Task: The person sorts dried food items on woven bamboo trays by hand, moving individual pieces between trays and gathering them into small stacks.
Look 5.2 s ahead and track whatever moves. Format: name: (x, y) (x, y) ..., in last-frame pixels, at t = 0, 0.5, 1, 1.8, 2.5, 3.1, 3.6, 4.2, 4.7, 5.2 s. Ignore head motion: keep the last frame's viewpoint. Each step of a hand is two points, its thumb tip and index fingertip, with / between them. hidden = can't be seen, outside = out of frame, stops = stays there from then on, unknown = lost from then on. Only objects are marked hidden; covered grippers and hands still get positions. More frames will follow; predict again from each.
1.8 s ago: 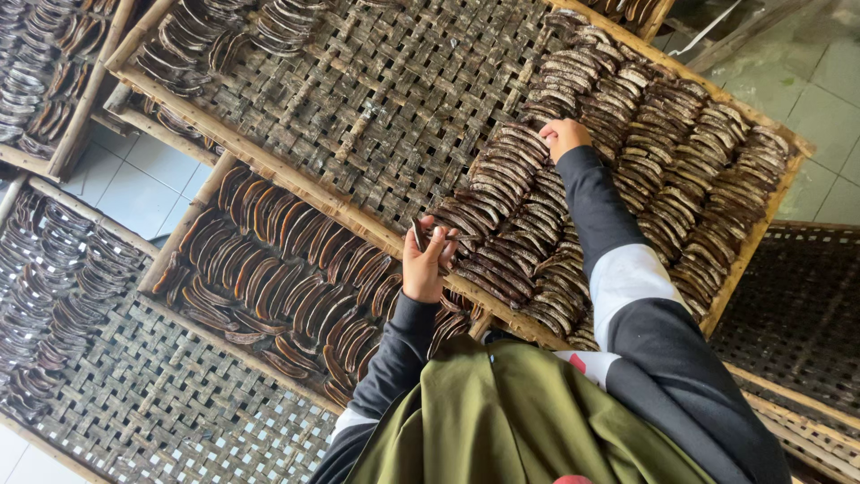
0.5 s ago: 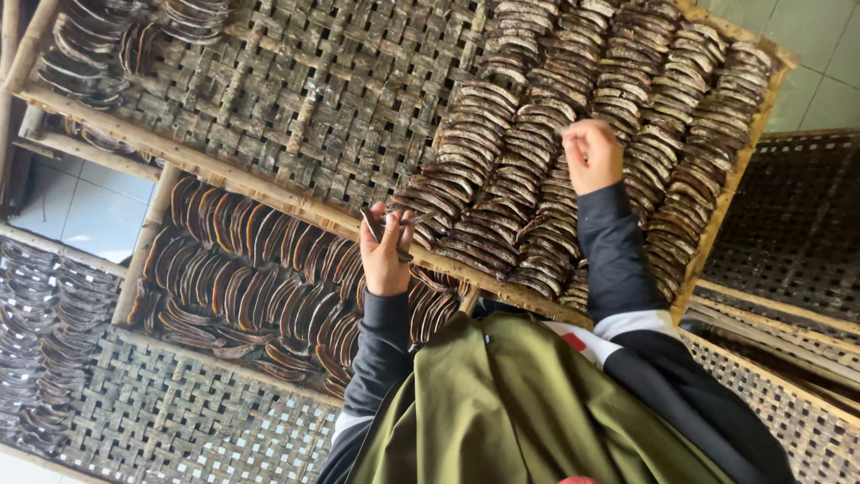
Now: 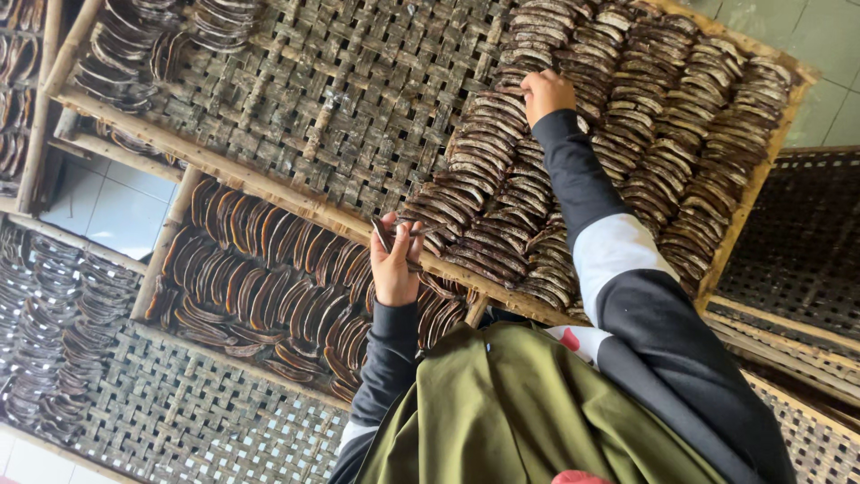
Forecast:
few dried banana slices: (394, 237) (380, 232) (392, 239) (422, 274) (415, 283) (412, 269) (369, 316) (377, 309) hidden hidden
curved dried banana slice: (524, 91) (519, 169) (555, 197) (551, 186) (543, 183) (417, 286) (350, 228) (397, 257) stops
curved dried banana slice: hidden hidden hidden hidden hidden hidden hidden hidden (349, 272) (391, 251)
left hand: (402, 231)/(391, 217) (382, 223)/(376, 211) (392, 229)/(384, 216) (426, 265)/(414, 254) (423, 275)/(410, 267) (416, 265)/(406, 263) (370, 324)/(359, 312) (385, 308)/(374, 305) (386, 303)/(364, 295) (381, 331)/(364, 326)
right hand: (526, 91)/(523, 84) (523, 186)/(520, 173) (561, 192)/(556, 185) (549, 177)/(546, 175) (537, 182)/(544, 170) (436, 255)/(429, 247) (370, 207)/(365, 199) (365, 254)/(373, 241) (371, 229)/(363, 224) (355, 170)/(356, 157)

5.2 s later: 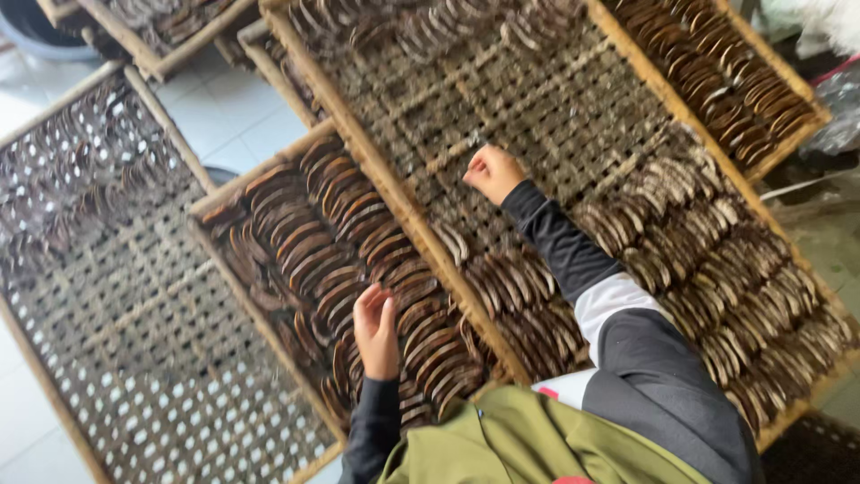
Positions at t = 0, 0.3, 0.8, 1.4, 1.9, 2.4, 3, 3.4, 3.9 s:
small bunch of dried banana slices: (540, 20) (540, 20) (538, 12) (555, 17) (546, 43) (501, 149) (460, 276) (456, 281) (439, 277)
left hand: (389, 303)/(378, 289) (361, 294)/(348, 286) (432, 271)/(424, 263) (418, 285)/(411, 276) (416, 289)/(410, 281) (468, 267)/(452, 246) (472, 270)/(472, 261) (469, 285)/(466, 276) (455, 276)/(440, 262)
right hand: (469, 177)/(477, 169) (582, 30)/(584, 20) (552, 1)/outside (555, 17)/outside (544, 65)/(564, 42) (505, 165)/(508, 160) (486, 275)/(481, 260) (478, 284)/(470, 272) (495, 176)/(492, 167)

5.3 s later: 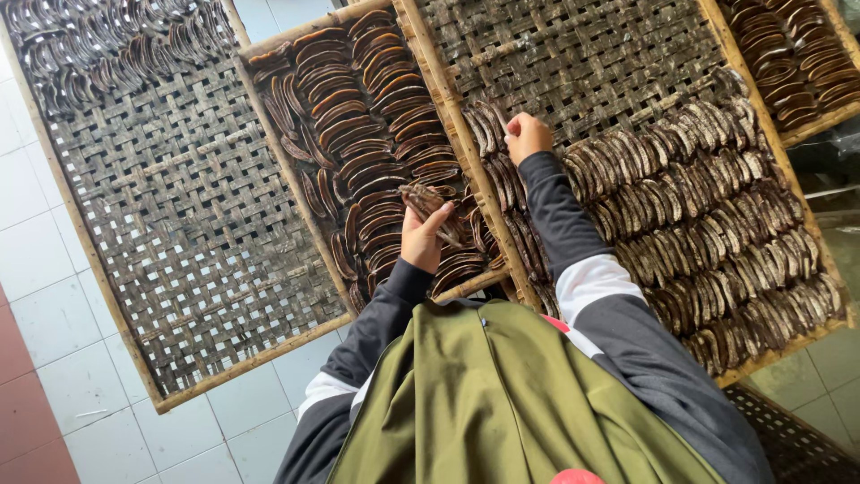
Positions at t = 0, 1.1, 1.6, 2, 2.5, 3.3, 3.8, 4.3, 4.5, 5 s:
curved dried banana slice: hidden (513, 96) (497, 116) (498, 118) hidden hidden hidden hidden hidden hidden
curved dried banana slice: hidden hidden hidden (451, 160) (504, 116) hidden hidden hidden hidden hidden
curved dried banana slice: hidden hidden hidden hidden hidden (486, 126) (510, 120) (512, 119) (512, 119) hidden
curved dried banana slice: hidden hidden hidden hidden hidden hidden hidden hidden (458, 191) (522, 121)
right hand: (508, 134)/(513, 127) (523, 109)/(526, 98) (500, 122)/(514, 117) (468, 174)/(467, 167) (508, 122)/(512, 113) (496, 149)/(497, 140) (512, 127)/(517, 125) (462, 219)/(458, 189) (458, 210)/(453, 197) (532, 118)/(526, 108)

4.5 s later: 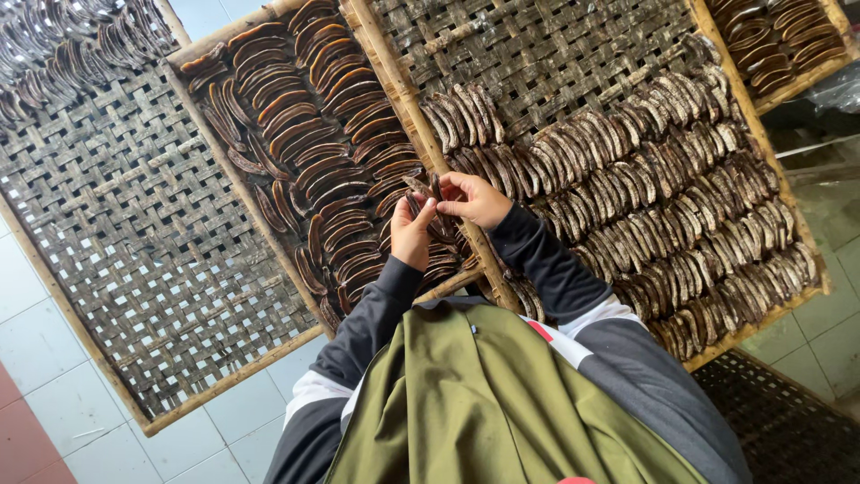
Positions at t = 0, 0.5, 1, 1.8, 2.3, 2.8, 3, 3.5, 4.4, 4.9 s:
large woven bamboo tray: (556, 87) (556, 87) (556, 87) (556, 87) (556, 87) (556, 87) (556, 87) (556, 87) (560, 70) (640, 104)
small bunch of dried banana slices: (419, 192) (399, 197) (399, 199) (413, 199) (421, 220) (421, 202) (425, 208) hidden hidden hidden
curved dried banana slice: (437, 187) (498, 107) (501, 98) (479, 103) hidden hidden hidden hidden hidden hidden
curved dried banana slice: hidden hidden hidden hidden hidden hidden hidden (500, 85) (534, 115) hidden
left hand: (430, 200)/(424, 198) (410, 203)/(404, 202) (410, 208)/(403, 207) (424, 205)/(416, 201) (402, 206)/(410, 194) (410, 201)/(413, 190) (410, 201)/(409, 192) (414, 199)/(408, 190) (378, 3)/outside outside
right hand: (437, 207)/(431, 193) (508, 103)/(502, 93) (509, 99)/(507, 95) (467, 135)/(474, 128) (497, 105)/(499, 93) (498, 113)/(504, 110) (499, 113)/(505, 114) (509, 100)/(514, 90) (578, 241)/(582, 242) outside

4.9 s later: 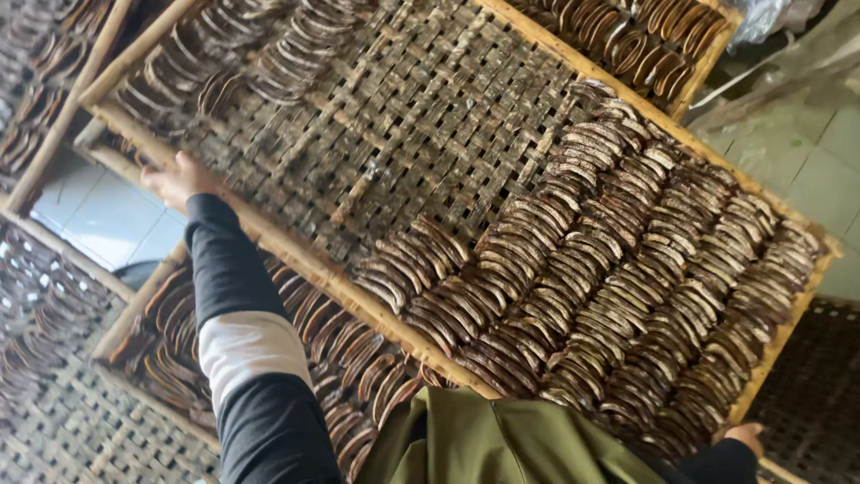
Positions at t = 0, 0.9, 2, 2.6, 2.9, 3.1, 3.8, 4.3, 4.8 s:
large woven bamboo tray: (443, 188) (474, 206) (391, 211) (401, 189) (395, 203) (391, 209) (366, 148) stops
thick bunch of dried banana slices: (306, 47) (306, 47) (306, 47) (306, 47) (306, 47) (306, 47) (277, 228) (273, 213) (296, 200)
left hand: (185, 154)/(149, 164) (121, 237)/(99, 222) (148, 411)/(136, 410) (257, 373)/(246, 379) (297, 394)/(281, 398) (313, 401)/(295, 407) (285, 431)/(243, 457) (273, 320)/(240, 317) (273, 326)/(248, 322)
right hand: (778, 422)/(775, 443) (816, 396)/(840, 407) (707, 235)/(665, 241) (267, 272)/(256, 264) (224, 191)/(206, 185) (215, 159)/(201, 154) (209, 165)/(203, 154) (247, 174)/(236, 165) (270, 160)/(253, 144)

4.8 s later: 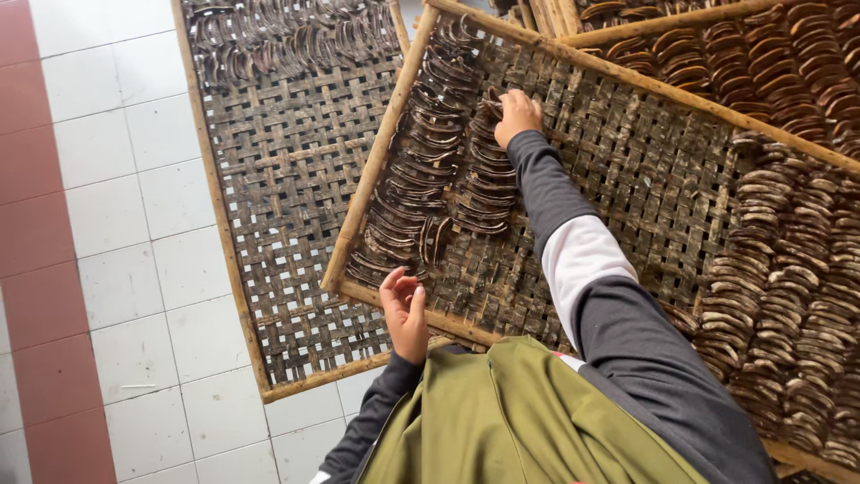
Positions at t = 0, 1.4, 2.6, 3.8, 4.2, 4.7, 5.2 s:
thick bunch of dried banana slices: (489, 161) (459, 176) (530, 231) (584, 266) (583, 266) (603, 259) (577, 261)
left hand: (420, 291)/(402, 271) (426, 267)/(412, 249) (508, 250)/(498, 226) (543, 273)/(550, 262) (545, 273)/(551, 262) (563, 273)/(570, 263) (554, 284)/(544, 262)
right hand: (502, 117)/(500, 92) (462, 194)/(469, 169) (522, 231)/(507, 221) (622, 228)/(618, 223) (650, 246)/(636, 231) (634, 232)/(627, 221) (562, 264)/(559, 255)

